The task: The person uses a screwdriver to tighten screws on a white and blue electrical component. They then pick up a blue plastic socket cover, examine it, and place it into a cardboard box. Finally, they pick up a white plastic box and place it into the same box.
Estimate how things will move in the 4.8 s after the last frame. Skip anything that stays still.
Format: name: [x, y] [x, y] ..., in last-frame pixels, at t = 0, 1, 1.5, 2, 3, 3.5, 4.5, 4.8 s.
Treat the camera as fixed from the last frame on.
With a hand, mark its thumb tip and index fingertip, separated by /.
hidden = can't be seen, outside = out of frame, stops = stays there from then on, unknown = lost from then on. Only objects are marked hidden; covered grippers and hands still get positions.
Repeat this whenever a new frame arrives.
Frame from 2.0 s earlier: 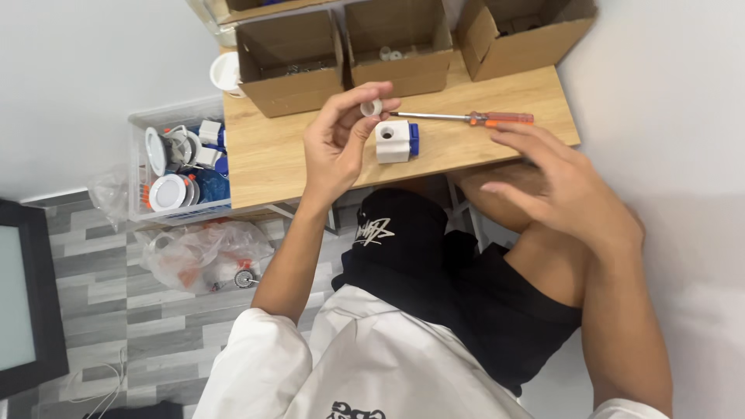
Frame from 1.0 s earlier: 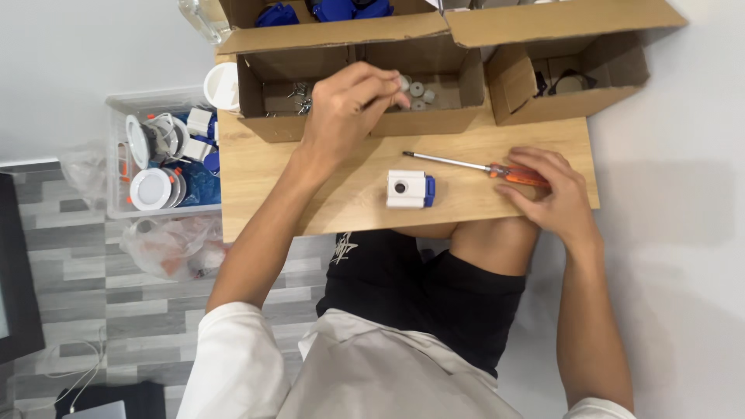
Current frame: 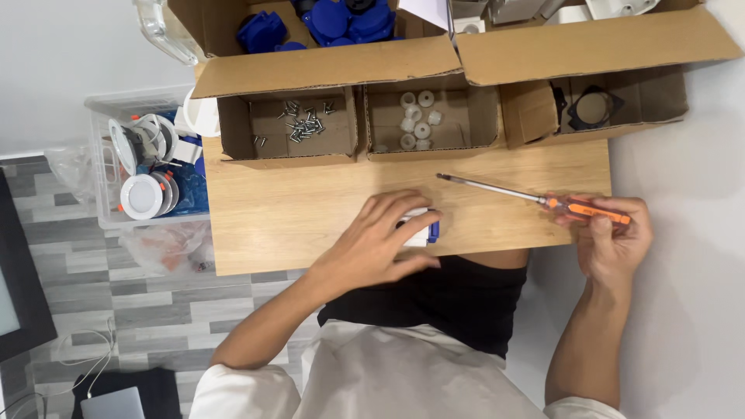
orange-handled screwdriver: [538, 199] [511, 212] stops
white and blue electrical socket box: [418, 227] [391, 196] stops
left hand: [442, 271]/[440, 221] [415, 215]/[411, 185] stops
right hand: [603, 223]/[602, 212] [579, 214]/[576, 210] [556, 218]/[560, 213] [556, 204]/[539, 211] [544, 233]/[556, 221] [546, 224]/[549, 211] [562, 221]/[547, 201] [552, 227]/[556, 214]

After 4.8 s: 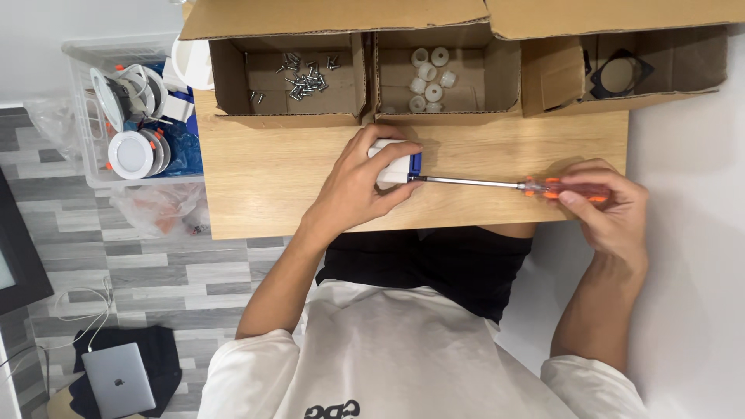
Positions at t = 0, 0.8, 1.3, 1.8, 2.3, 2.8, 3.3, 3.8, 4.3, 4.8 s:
orange-handled screwdriver: [516, 185] [518, 187] [516, 186] [516, 194] [518, 191] [521, 192] [523, 191] [540, 185] [528, 189] [521, 193]
white and blue electrical socket box: [396, 162] [396, 161] [394, 162] [394, 163] [393, 164] [391, 165] [385, 170] [390, 164] [399, 177] [400, 175]
left hand: [421, 187]/[419, 152] [421, 187]/[419, 153] [421, 188]/[418, 153] [409, 191]/[418, 155] [406, 192]/[419, 155] [415, 200]/[425, 197] [347, 101]/[314, 97] [412, 192]/[401, 146] [420, 205]/[418, 179] [418, 203]/[425, 171]
right hand: [562, 200]/[568, 187] [560, 209]/[574, 196] [556, 210]/[573, 215] [561, 224]/[576, 227] [567, 217]/[575, 216] [566, 219]/[583, 219] [574, 218]/[588, 218] [608, 205]/[606, 192] [593, 203]/[589, 193] [584, 202]/[578, 195]

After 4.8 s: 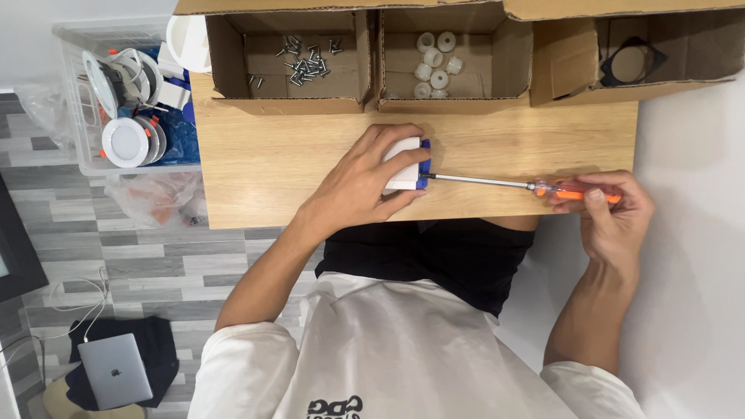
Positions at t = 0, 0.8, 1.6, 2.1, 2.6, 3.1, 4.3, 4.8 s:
right hand: [593, 194]/[586, 187] [569, 208]/[564, 194] [570, 197]/[565, 188] [590, 186]/[557, 185] [563, 218]/[592, 176] [568, 200]/[578, 189] [573, 203]/[577, 191] [591, 193]/[569, 193]

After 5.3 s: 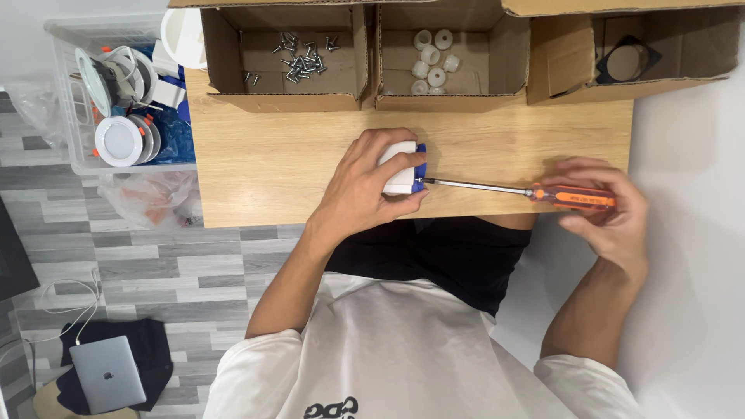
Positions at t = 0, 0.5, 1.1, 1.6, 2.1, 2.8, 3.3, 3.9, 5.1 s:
orange-handled screwdriver: [524, 192] [539, 191] [543, 194] [545, 188] [531, 191] [525, 189] [520, 190] [521, 187] [524, 184]
left hand: [430, 194]/[424, 165] [433, 200]/[427, 165] [381, 142]/[380, 149] [423, 204]/[405, 154] [408, 183]/[416, 155] [424, 184]/[424, 172] stops
right hand: [565, 228]/[575, 181] [577, 220]/[592, 222] [585, 221]/[598, 225] [611, 212]/[611, 195] [601, 204]/[597, 195] [594, 202]/[590, 194] [570, 202]/[566, 194] [564, 225]/[574, 173] [564, 211]/[588, 200]

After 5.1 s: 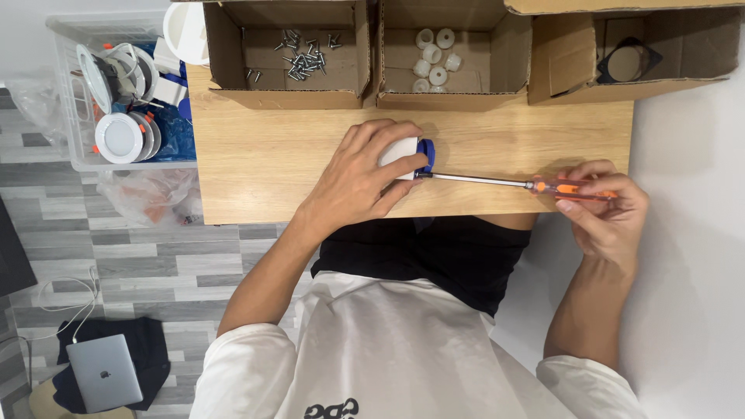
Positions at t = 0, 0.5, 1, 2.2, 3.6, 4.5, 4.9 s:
orange-handled screwdriver: [524, 184] [523, 184] [520, 189] [520, 187] [524, 190] [553, 194] [547, 193]
left hand: [421, 181]/[426, 168] [420, 181]/[425, 168] [424, 184]/[427, 165] [413, 178]/[426, 163] [415, 181]/[425, 167] [369, 131]/[365, 132] [342, 92]/[301, 104]
right hand: [563, 211]/[587, 200] [571, 199]/[574, 187] [573, 189]/[562, 191] [585, 188]/[564, 175] [598, 203]/[571, 182] [604, 223]/[618, 213] [597, 221]/[611, 212]

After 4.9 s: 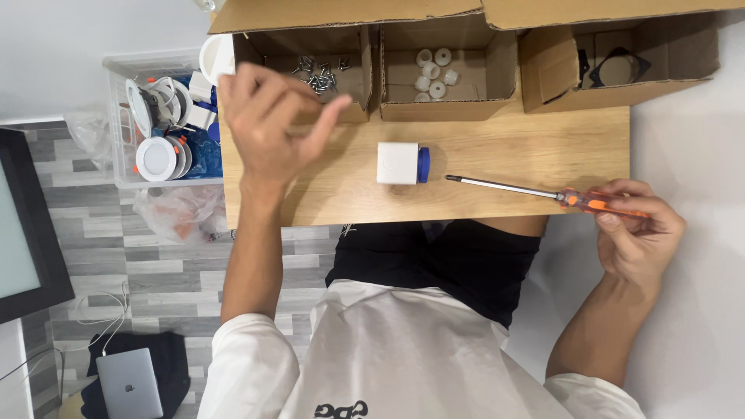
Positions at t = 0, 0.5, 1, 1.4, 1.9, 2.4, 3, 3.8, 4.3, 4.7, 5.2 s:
orange-handled screwdriver: [552, 196] [547, 195] [533, 200] [529, 199] [520, 203] [523, 197] [520, 199] [521, 199] [522, 197] [525, 197] [524, 203]
left hand: [351, 101]/[316, 113] [425, 200]/[412, 152] [425, 194]/[424, 173] [426, 193]/[427, 179] [420, 192]/[431, 181] [418, 193]/[429, 183] stops
right hand: [603, 220]/[616, 211] [619, 216]/[614, 199] [601, 217]/[597, 204] [595, 214]/[591, 201] [577, 194]/[555, 223] [565, 216]/[572, 196] [574, 195]/[560, 208] [570, 204]/[565, 199] [560, 228]/[574, 185] [565, 214]/[577, 202] [576, 205]/[564, 208]

